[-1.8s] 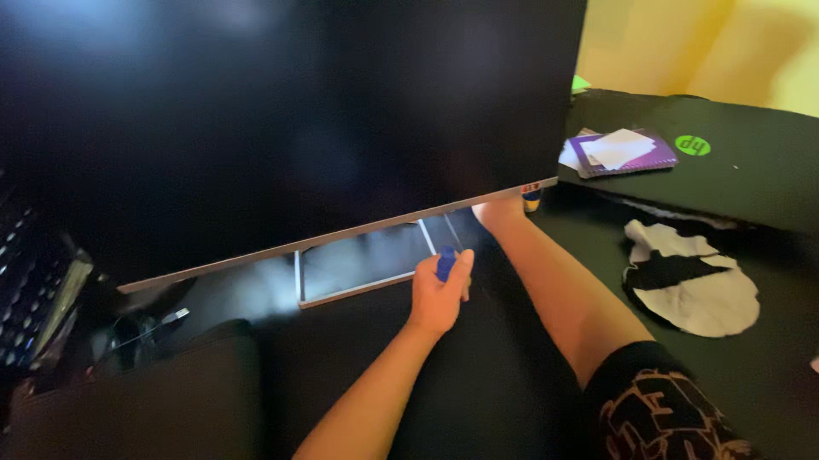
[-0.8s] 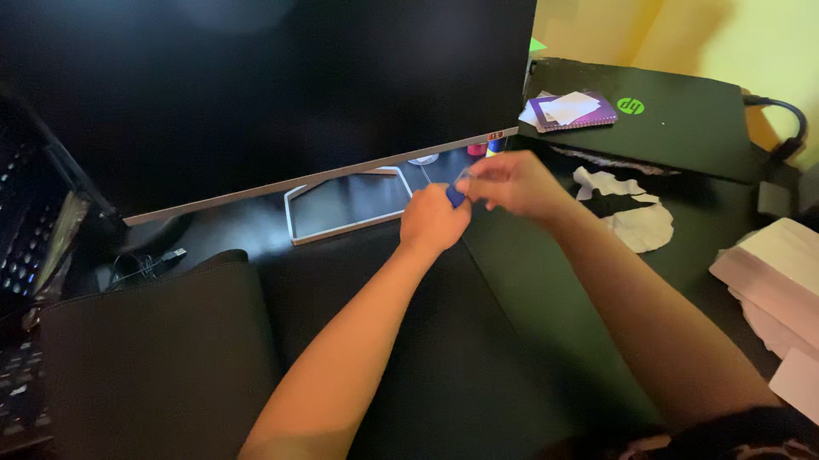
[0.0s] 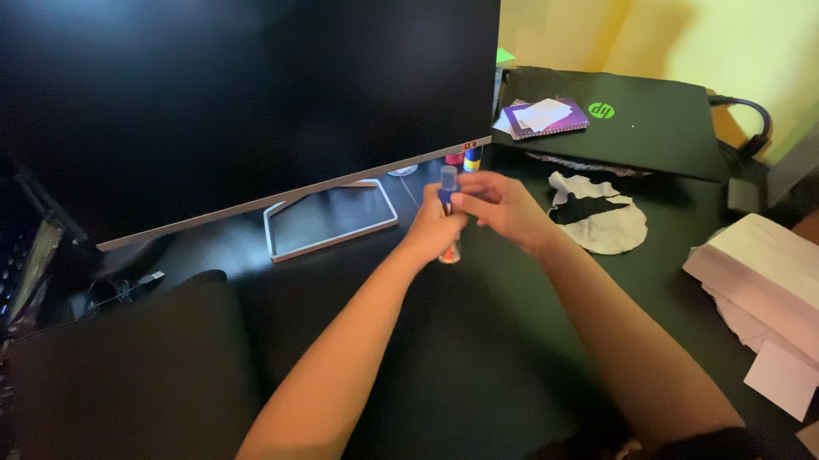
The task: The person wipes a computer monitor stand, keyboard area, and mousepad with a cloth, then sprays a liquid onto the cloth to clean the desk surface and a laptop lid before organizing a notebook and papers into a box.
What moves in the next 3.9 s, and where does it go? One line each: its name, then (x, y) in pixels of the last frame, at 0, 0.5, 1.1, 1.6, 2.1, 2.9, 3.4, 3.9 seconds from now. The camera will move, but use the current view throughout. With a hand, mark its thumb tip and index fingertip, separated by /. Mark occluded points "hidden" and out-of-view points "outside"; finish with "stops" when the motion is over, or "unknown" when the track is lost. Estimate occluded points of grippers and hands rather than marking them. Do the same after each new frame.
small spray bottle with blue top: (449, 224) (456, 209) (444, 169) stops
white and black cloth: (598, 213) (598, 213) (598, 213) (595, 202) (577, 291) (410, 443) (457, 286) (344, 409)
left hand: (467, 210)/(452, 194) (467, 202)/(459, 217) (444, 162)/(434, 162) (447, 178)/(443, 179) (472, 224)/(469, 223) (444, 209)/(441, 210) (350, 215)/(345, 209) (117, 277)/(98, 267)
right hand: (456, 202)/(454, 183) (457, 222)/(458, 222) (535, 183)/(534, 186) (538, 211)/(557, 182) (540, 311)/(536, 293) outside (426, 291)/(418, 268) (325, 426)/(297, 426)

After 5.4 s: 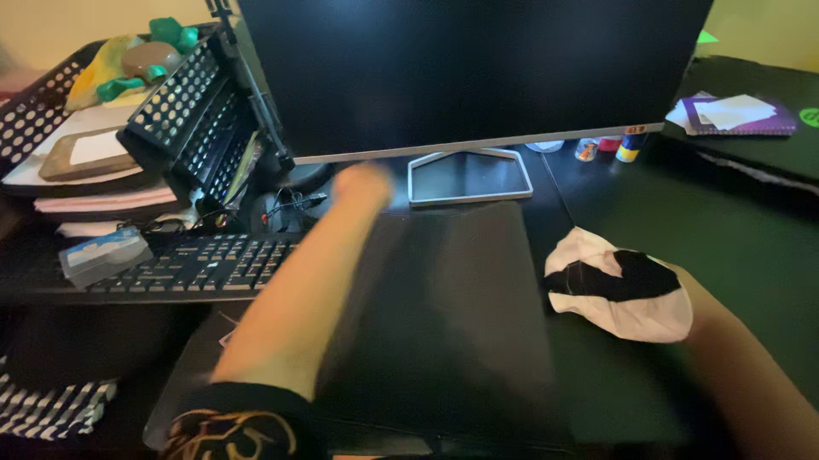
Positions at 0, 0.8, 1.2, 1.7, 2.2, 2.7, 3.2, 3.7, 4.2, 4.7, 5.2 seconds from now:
white and black cloth: (617, 286) (601, 279) outside outside (573, 277) (775, 249) (587, 263) (612, 289) outside (452, 356) (728, 248)
large anime-print mousepad: (429, 326) (443, 305) (513, 306) (516, 318) (503, 319) stops
left hand: (380, 194)/(373, 192) (443, 176)/(429, 176) (638, 157)/(638, 158) (782, 212)/(780, 214) (515, 189)/(521, 192) (505, 201)/(505, 209) (485, 192)/(497, 205) (492, 196)/(500, 210) (499, 193)/(506, 206) (580, 181)/(555, 191) (455, 151)/(449, 170)
right hand: (582, 285)/(591, 285) (556, 300)/(558, 275) outside outside (554, 298)/(540, 256) (730, 222)/(732, 213) (570, 282)/(555, 260) (627, 335)/(624, 327) outside (446, 393)/(432, 375) (723, 269)/(725, 233)

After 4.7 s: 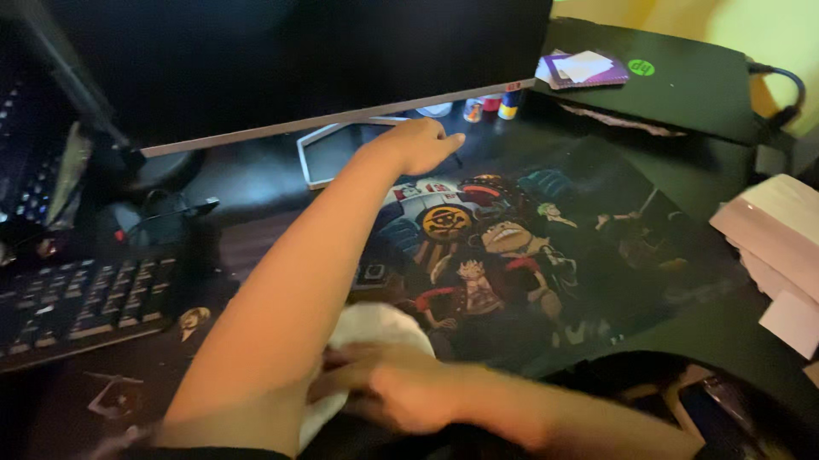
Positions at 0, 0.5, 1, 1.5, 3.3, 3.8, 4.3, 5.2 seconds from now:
white and black cloth: (369, 348) (584, 182) (274, 370) (443, 207) (338, 168) (200, 438) (302, 269) (251, 318)
left hand: (460, 137)/(438, 151) (325, 119)/(323, 142) (340, 98)/(338, 126) (245, 69)/(254, 98) (315, 15)/(310, 40) (291, 191)/(278, 195) (248, 196)/(237, 190) (282, 155)/(276, 150)
right hand: (370, 389)/(352, 375) (582, 200)/(579, 169) (276, 411)/(272, 393) (439, 236)/(432, 192) (348, 206)/(342, 200) outside (268, 314)/(245, 276) (294, 338)/(270, 353)

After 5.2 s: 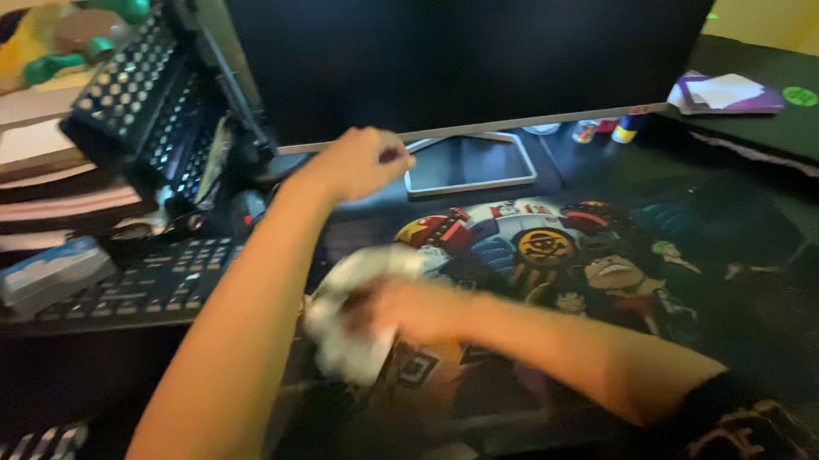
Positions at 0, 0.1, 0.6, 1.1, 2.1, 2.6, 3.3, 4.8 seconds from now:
white and black cloth: (358, 307) (431, 257) (764, 191) (570, 201) (730, 206) (755, 215) (755, 215) (779, 217)
purple spiral notebook: (732, 96) (732, 96) (732, 96) (732, 96) (732, 96) (724, 103) (735, 116) (606, 258)
white paper slips: (726, 91) (726, 91) (726, 91) (726, 91) (726, 91) (729, 96) (738, 96) (617, 236)
small clear bag with photos: hidden hidden hidden (678, 107) (678, 107) (678, 107) (677, 115) (599, 299)
left hand: (411, 167)/(403, 161) (428, 182)/(422, 178) (475, 220)/(466, 218) (546, 222)/(533, 225) (543, 225)/(530, 227) (544, 227)/(530, 227) (657, 202)/(637, 205) (593, 225)/(593, 226)
right hand: (394, 333)/(372, 342) (462, 280)/(417, 281) (711, 221)/(706, 201) (590, 206)/(580, 187) (729, 213)/(710, 198) (712, 149)/(733, 111) (685, 135)/(688, 100) (770, 232)/(791, 223)

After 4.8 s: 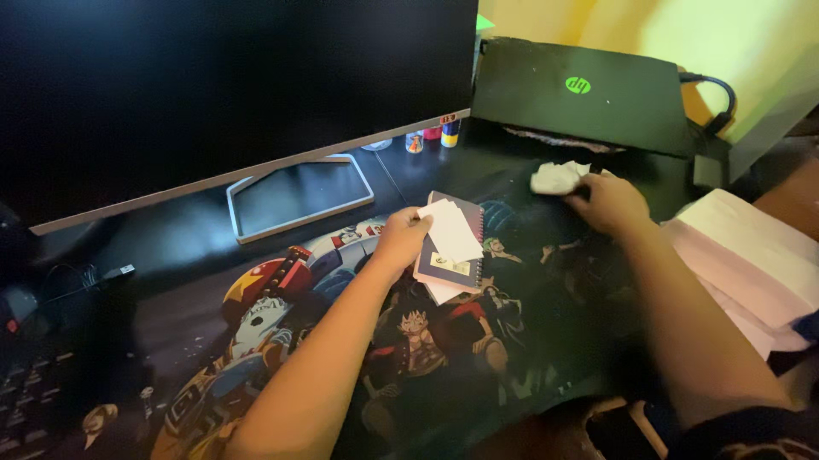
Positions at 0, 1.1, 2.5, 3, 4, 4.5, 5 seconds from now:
white and black cloth: (572, 181) (497, 200) (453, 201) (492, 206) (516, 205) stops
purple spiral notebook: (452, 245) (453, 240) (432, 195) (372, 174) (397, 205) (434, 225) (434, 225)
white paper slips: (449, 229) (373, 245) stops
small clear bag with photos: (443, 291) (443, 291) (443, 291) (443, 291) (488, 159) (484, 177) (451, 211)
left hand: (434, 217)/(436, 216) (475, 254)/(423, 214) (420, 175)/(431, 170) (353, 170)/(383, 150) (392, 191)/(379, 174) (462, 239)/(432, 218) (411, 200)/(400, 205)
right hand: (567, 196)/(580, 185) (509, 176)/(496, 183) (453, 173)/(445, 173) (488, 180)/(486, 180) (484, 172)/(488, 175) (497, 174)/(500, 175) (465, 210)/(470, 205)

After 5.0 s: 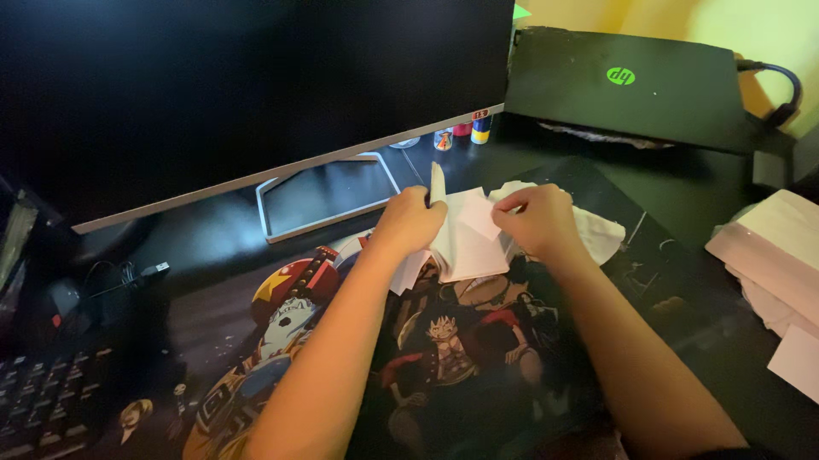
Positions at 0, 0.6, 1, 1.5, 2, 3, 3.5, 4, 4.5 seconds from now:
white and black cloth: (576, 226) (576, 226) (576, 226) (576, 226) (576, 226) (576, 226) (576, 226) (553, 192) (595, 224)
purple spiral notebook: (463, 234) (466, 244) (466, 244) (466, 244) (473, 227) (474, 229) (468, 229) (450, 212) (458, 198)
white paper slips: (407, 271) (395, 260) (398, 257) (444, 219) (547, 167) (486, 215) hidden hidden hidden
left hand: (439, 204)/(428, 208) (415, 247)/(379, 233) (415, 274)/(388, 246) (464, 224)/(428, 186) (511, 242)/(443, 196) (455, 223)/(442, 204) (474, 214)/(442, 210) (443, 197)/(445, 192) (451, 183)/(432, 178)
right hand: (496, 214)/(502, 208) (510, 196)/(510, 198) (501, 198)/(505, 204) (474, 203)/(459, 206) (544, 170)/(540, 170) (481, 212)/(483, 215) (531, 201)/(546, 177) (561, 176)/(564, 171) (504, 205)/(494, 208)

